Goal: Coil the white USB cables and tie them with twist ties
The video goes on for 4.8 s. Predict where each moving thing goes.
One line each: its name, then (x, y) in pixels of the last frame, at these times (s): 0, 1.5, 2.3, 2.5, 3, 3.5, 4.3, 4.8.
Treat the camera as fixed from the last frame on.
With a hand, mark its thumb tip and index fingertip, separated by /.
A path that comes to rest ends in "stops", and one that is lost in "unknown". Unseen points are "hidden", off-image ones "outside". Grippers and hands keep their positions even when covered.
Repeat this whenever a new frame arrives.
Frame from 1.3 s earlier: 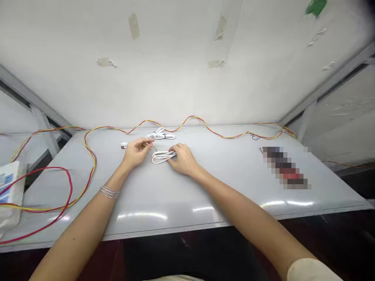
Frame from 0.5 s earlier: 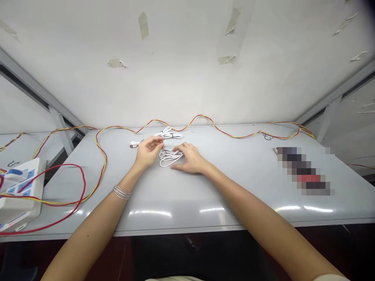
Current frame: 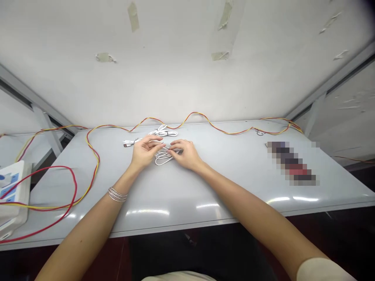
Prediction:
coiled white USB cable: (165, 156) (167, 150) (164, 146) (165, 145) (167, 145) (168, 145) (170, 147) (169, 148)
left hand: (166, 145)/(162, 140) (164, 152)/(168, 151) (169, 149)/(166, 146) (169, 148)/(166, 145) (169, 149)/(167, 144) (167, 148)/(167, 146) (168, 148)/(169, 146) (169, 152)/(170, 149)

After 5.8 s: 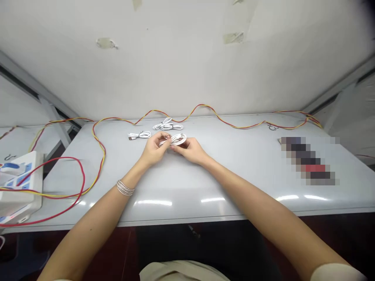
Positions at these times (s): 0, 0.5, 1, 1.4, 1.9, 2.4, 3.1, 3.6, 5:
coiled white USB cable: (173, 140) (172, 142) (171, 144) (177, 151) (175, 148) (177, 147) stops
black twist tie: (171, 138) (168, 142) (167, 144) (172, 147) (172, 145) (173, 143) stops
left hand: (173, 141)/(168, 141) (171, 139)/(168, 139) (171, 141)/(169, 144) (174, 148)/(173, 150) (173, 145)/(174, 147) stops
right hand: (170, 148)/(169, 148) (171, 147)/(169, 147) (174, 148)/(172, 149) (176, 150)/(176, 150) (173, 144)/(177, 150) (175, 144)/(177, 147) (177, 147)/(178, 147) (177, 146)/(179, 146) (177, 141)/(179, 145)

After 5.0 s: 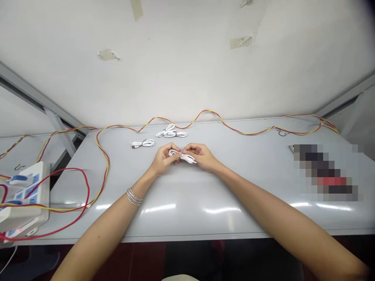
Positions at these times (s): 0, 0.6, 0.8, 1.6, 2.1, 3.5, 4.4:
coiled white USB cable: (183, 157) (180, 155) (180, 156) (178, 155) (179, 156) (176, 153) (175, 153)
left hand: (183, 154)/(178, 154) (182, 153)/(178, 152) (183, 154)/(179, 151) (183, 155)/(178, 155) (182, 156)/(177, 156) (177, 151)/(173, 152) (174, 150)/(170, 150)
right hand: (182, 153)/(183, 155) (181, 154)/(181, 154) (181, 155)/(182, 153) (178, 160)/(179, 153) (178, 161)/(180, 154) (178, 154)/(179, 146) (181, 156)/(181, 147)

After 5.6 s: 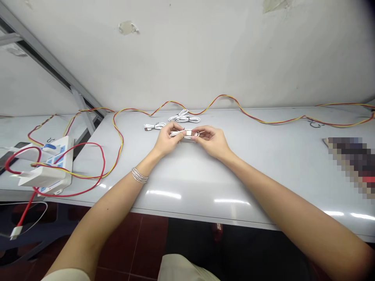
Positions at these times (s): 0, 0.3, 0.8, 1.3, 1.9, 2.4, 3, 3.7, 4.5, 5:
left hand: (188, 132)/(182, 132) (189, 133)/(184, 133) (188, 133)/(184, 133) (186, 132)/(183, 133) (185, 133)/(184, 132) (185, 133)/(184, 132) (188, 136)/(188, 136) (190, 134)/(189, 133) (192, 141)/(191, 134) (193, 138)/(189, 134)

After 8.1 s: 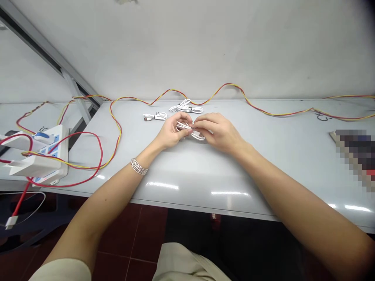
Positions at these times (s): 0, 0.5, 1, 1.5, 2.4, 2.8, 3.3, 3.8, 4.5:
coiled white USB cable: (190, 130) (191, 130) (189, 129) (190, 129) (192, 126) (193, 126) (193, 131) (194, 128) (196, 121)
black twist tie: (193, 128) (193, 128) (193, 128) (192, 128) (193, 127) (193, 127) (191, 129) (195, 126) (197, 121)
left hand: (197, 131)/(191, 124) (197, 131)/(190, 124) (198, 126)/(189, 122) (195, 127)/(191, 122) (197, 126)/(195, 129) (196, 136)/(195, 120) (197, 132)/(192, 127) (196, 125)/(198, 121) (184, 128)/(194, 124)
right hand: (198, 128)/(191, 130) (197, 127)/(194, 131) (195, 127)/(198, 131) (195, 129)/(194, 130) (194, 124)/(199, 128) (195, 126)/(197, 129) (193, 128)/(196, 131) (197, 125)/(199, 128) (199, 125)/(205, 126)

